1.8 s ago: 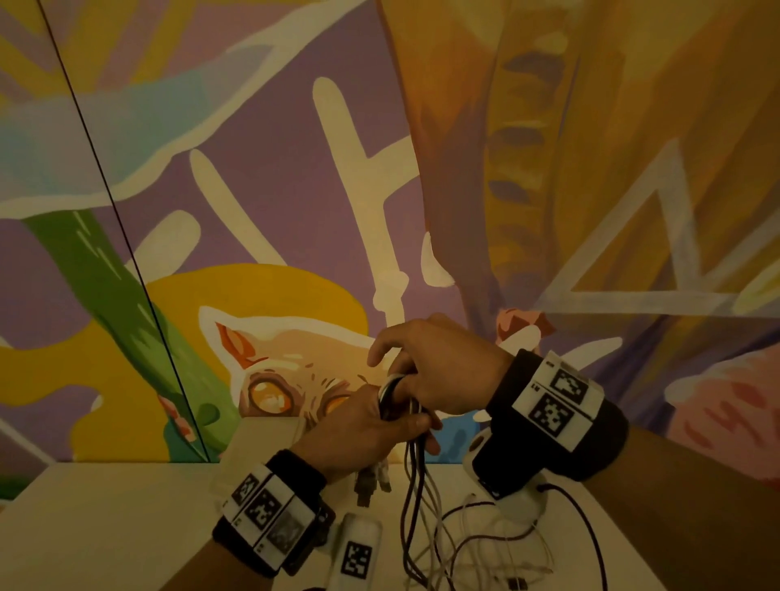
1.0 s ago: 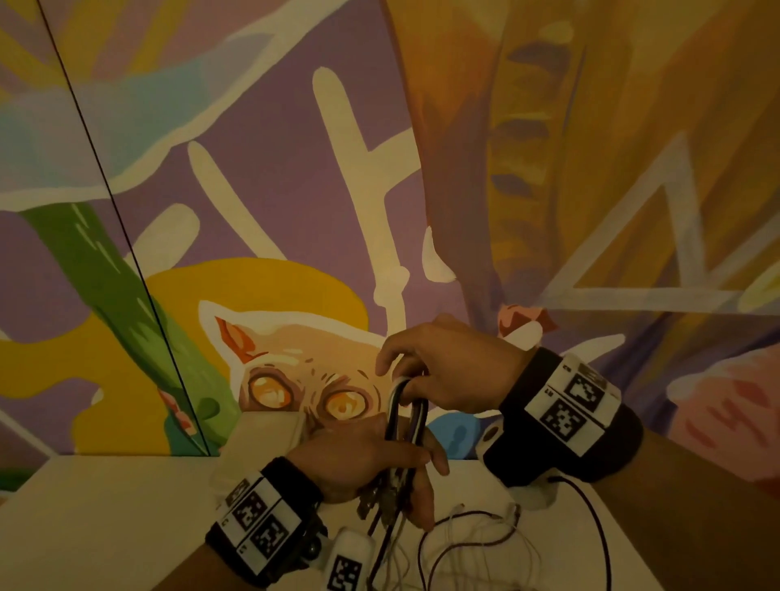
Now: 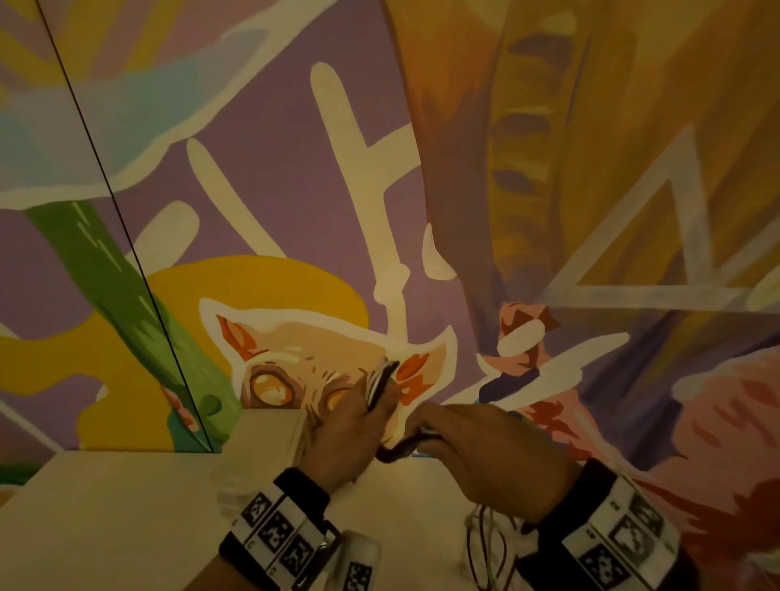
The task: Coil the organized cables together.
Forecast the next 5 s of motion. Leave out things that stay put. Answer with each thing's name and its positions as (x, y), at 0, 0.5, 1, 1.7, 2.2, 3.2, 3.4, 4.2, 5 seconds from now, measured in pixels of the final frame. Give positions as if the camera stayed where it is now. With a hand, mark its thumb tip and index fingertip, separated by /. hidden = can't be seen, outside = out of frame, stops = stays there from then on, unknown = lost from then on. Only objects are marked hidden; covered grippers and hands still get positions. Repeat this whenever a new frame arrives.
bundle of black and white cables: (385, 420) (398, 416) (401, 428) (425, 440) (445, 454) (350, 396) (377, 397) (407, 434) (411, 423)
left hand: (394, 379)/(396, 397) (420, 446)/(434, 417) (423, 450)/(429, 440) (469, 451)/(481, 454) (477, 474)/(510, 462) (368, 368)/(365, 384) (408, 389)/(394, 394) (435, 459)/(440, 447) (441, 422)/(430, 391)
right hand: (414, 440)/(398, 423) (395, 406)/(393, 354) (402, 409)/(371, 338) (422, 398)/(362, 404) (439, 404)/(372, 397) (410, 505)/(410, 452) (424, 517)/(399, 493) (433, 405)/(431, 381) (433, 469)/(436, 462)

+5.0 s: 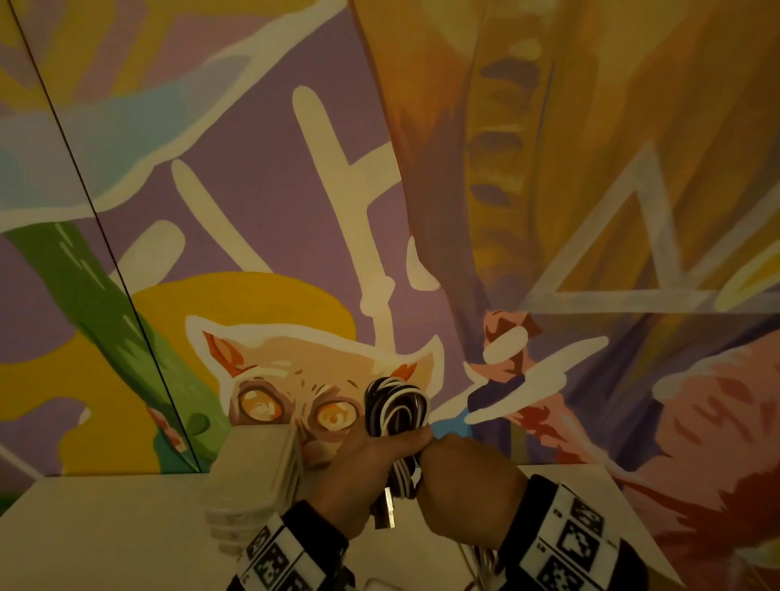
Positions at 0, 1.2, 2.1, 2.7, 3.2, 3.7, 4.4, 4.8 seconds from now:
bundle of black and white cables: (397, 433) (409, 480) (368, 420) (393, 453) (393, 448) (385, 445) (361, 442) (337, 418)
left hand: (426, 430)/(416, 400) (442, 493)/(465, 480) (392, 408)/(391, 407) (425, 493)/(436, 466) (417, 483)/(443, 458) (422, 486)/(437, 435) (389, 425)/(394, 406) (364, 411)/(363, 395)
right hand: (421, 477)/(424, 470) (401, 443)/(343, 438) (430, 567)/(403, 512) (388, 428)/(384, 390) (427, 418)/(408, 396) (379, 428)/(392, 382) (417, 426)/(426, 410) (393, 512)/(388, 505)

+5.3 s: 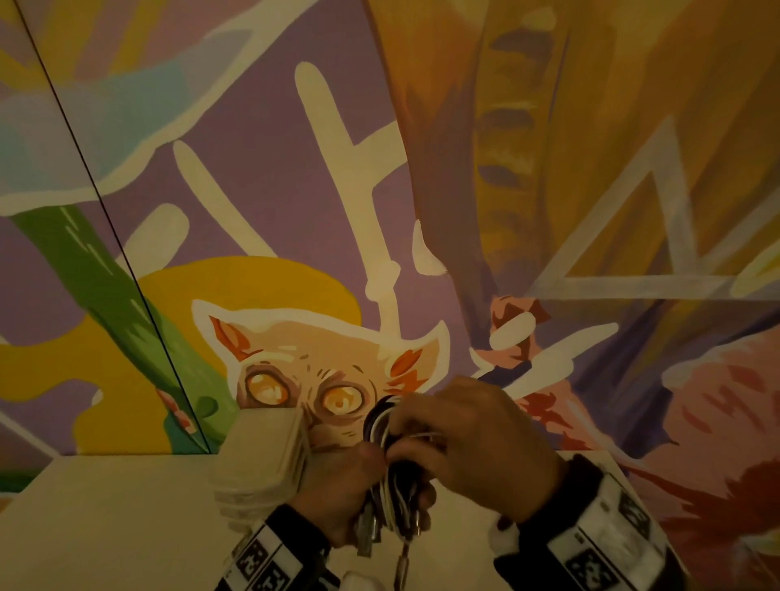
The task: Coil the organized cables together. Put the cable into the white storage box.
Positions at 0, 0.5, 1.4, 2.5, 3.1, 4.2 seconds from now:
bundle of black and white cables: (395, 469) (370, 446) (263, 527) (222, 528) outside (241, 502)
left hand: (396, 432)/(435, 451) (392, 469)/(418, 442) (282, 506)/(292, 516) (233, 505)/(239, 509) outside (262, 517)/(239, 509)
right hand: (385, 448)/(388, 439) (416, 422)/(422, 430) (313, 497)/(313, 492) (270, 496)/(256, 484) (265, 497)/(255, 488) (239, 500)/(251, 484)

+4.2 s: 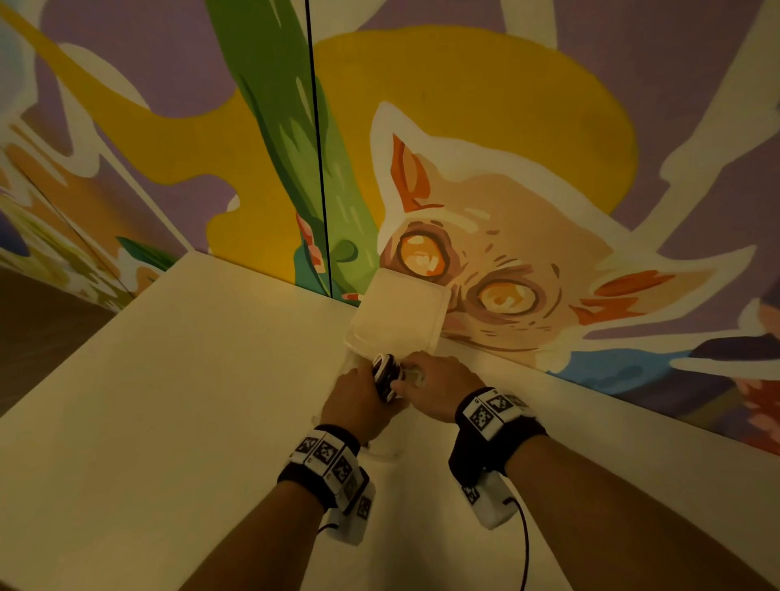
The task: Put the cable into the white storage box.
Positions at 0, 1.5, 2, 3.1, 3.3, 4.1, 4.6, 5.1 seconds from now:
bundle of black and white cables: (386, 377) (386, 392) (384, 384) (374, 389) (381, 382) (372, 366) stops
translucent white storage box drawer: (378, 412) (378, 412) (378, 412) (370, 399) (375, 385) (372, 376) (370, 372) (377, 373)
left hand: (404, 398)/(377, 377) (379, 400)/(374, 364) (387, 395)/(379, 369) (374, 475)/(358, 389) (373, 443)/(367, 372) (347, 413)/(364, 385) (376, 419)/(345, 384) (370, 393)/(375, 361)
right hand: (393, 379)/(399, 362) (393, 388)/(391, 367) (398, 385)/(391, 369) (386, 395)/(394, 377) (386, 395)/(393, 372) (392, 391)/(396, 363) (404, 387)/(397, 359) (396, 393)/(399, 361)

